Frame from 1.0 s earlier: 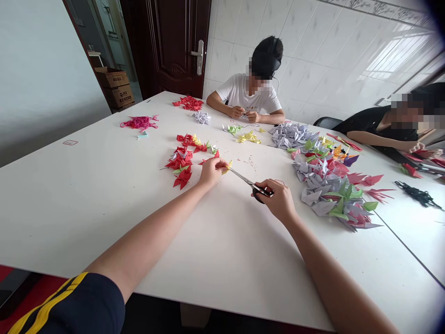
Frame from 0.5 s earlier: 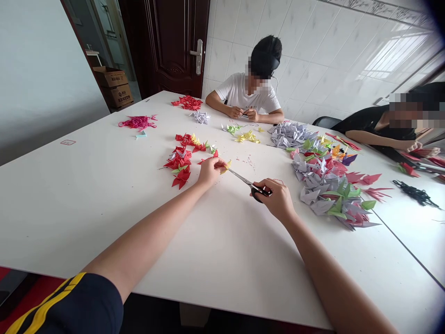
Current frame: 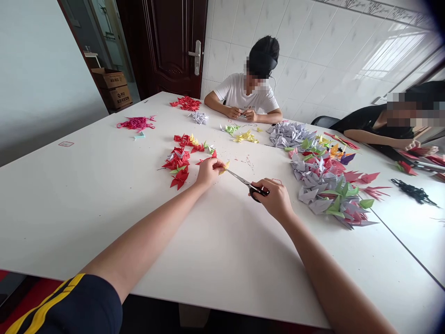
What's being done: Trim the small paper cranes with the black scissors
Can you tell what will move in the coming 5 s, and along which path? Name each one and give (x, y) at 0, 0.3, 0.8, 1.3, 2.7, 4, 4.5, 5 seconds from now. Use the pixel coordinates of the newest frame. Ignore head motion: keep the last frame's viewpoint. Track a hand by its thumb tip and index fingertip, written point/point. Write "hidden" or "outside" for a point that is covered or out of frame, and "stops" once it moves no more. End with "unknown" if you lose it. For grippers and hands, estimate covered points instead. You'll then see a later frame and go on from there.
right hand: (255, 191)/(252, 188) (255, 192)/(251, 189) (250, 193)/(248, 190) (251, 190)/(254, 184) (250, 196)/(250, 192) (245, 196)/(246, 193) (249, 194)/(250, 191) (249, 193)/(251, 190)

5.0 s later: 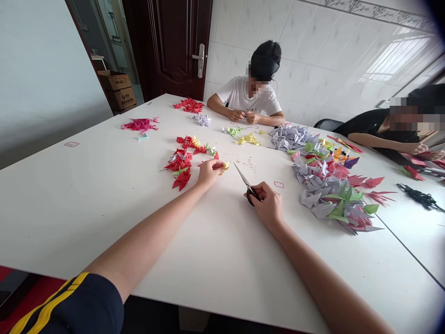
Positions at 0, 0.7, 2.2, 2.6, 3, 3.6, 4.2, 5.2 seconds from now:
right hand: (251, 195)/(253, 192) (246, 198)/(248, 195) (244, 199)/(249, 197) (246, 199)/(250, 197) (246, 198)/(250, 195) (242, 199)/(250, 197) stops

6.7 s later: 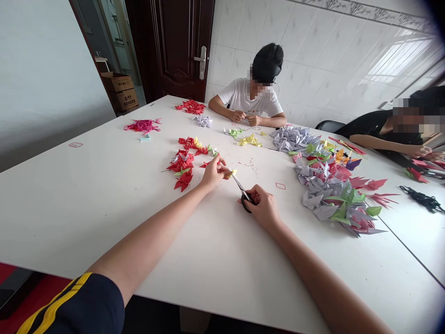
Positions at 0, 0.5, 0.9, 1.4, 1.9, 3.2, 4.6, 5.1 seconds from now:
left hand: (233, 172)/(225, 166) (238, 174)/(226, 166) (236, 173)/(225, 166) (235, 170)/(228, 168) (233, 170)/(230, 168) (224, 174)/(228, 173) (228, 174)/(232, 173) (227, 170)/(228, 166)
right hand: (242, 201)/(248, 199) (241, 201)/(250, 198) (241, 200)/(249, 197) (245, 194)/(254, 193) (246, 194)/(254, 194) (245, 198)/(250, 197) (244, 196)/(251, 194) (246, 194)/(253, 190)

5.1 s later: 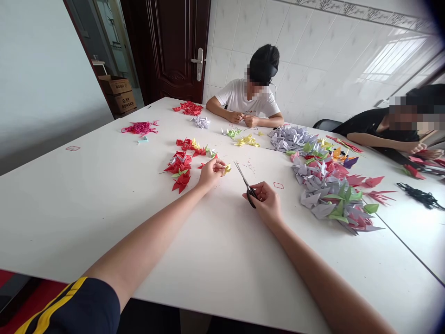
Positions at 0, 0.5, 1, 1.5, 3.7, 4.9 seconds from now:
left hand: (225, 171)/(226, 166) (226, 169)/(226, 167) (223, 172)/(225, 168) (223, 166)/(224, 164) (197, 148)/(198, 147) (199, 141)/(204, 142)

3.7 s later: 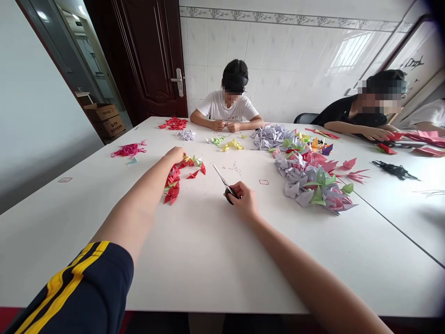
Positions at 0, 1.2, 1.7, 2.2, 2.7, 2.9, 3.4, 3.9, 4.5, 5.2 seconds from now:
black-handled scissors: (227, 186) (227, 189) (232, 187) (233, 187) (229, 188) (233, 188) (237, 189) (250, 182) (247, 180) (243, 194)
small yellow paper crane: (186, 157) (189, 153) (202, 168) hidden hidden hidden hidden (221, 187) (222, 182) (216, 186)
small yellow paper crane: hidden (192, 155) (205, 174) (196, 173) (198, 173) (198, 173) (200, 174) (228, 195) stops
left hand: (185, 161)/(186, 160) (186, 154)/(190, 154) (195, 174)/(196, 177) (185, 172)/(187, 172) (186, 167)/(189, 170) (187, 167)/(187, 170) (194, 172)/(190, 178) (220, 191)/(221, 192) (224, 188)/(225, 188) (220, 186)/(216, 182)
right hand: (228, 195)/(229, 192) (226, 196)/(229, 194) (231, 192)/(235, 191) (231, 192)/(236, 192) (228, 194)/(233, 195) (230, 193)/(235, 193) (235, 193)/(239, 192) (245, 187)/(252, 178) (242, 186)/(246, 177) (243, 202)/(245, 195)

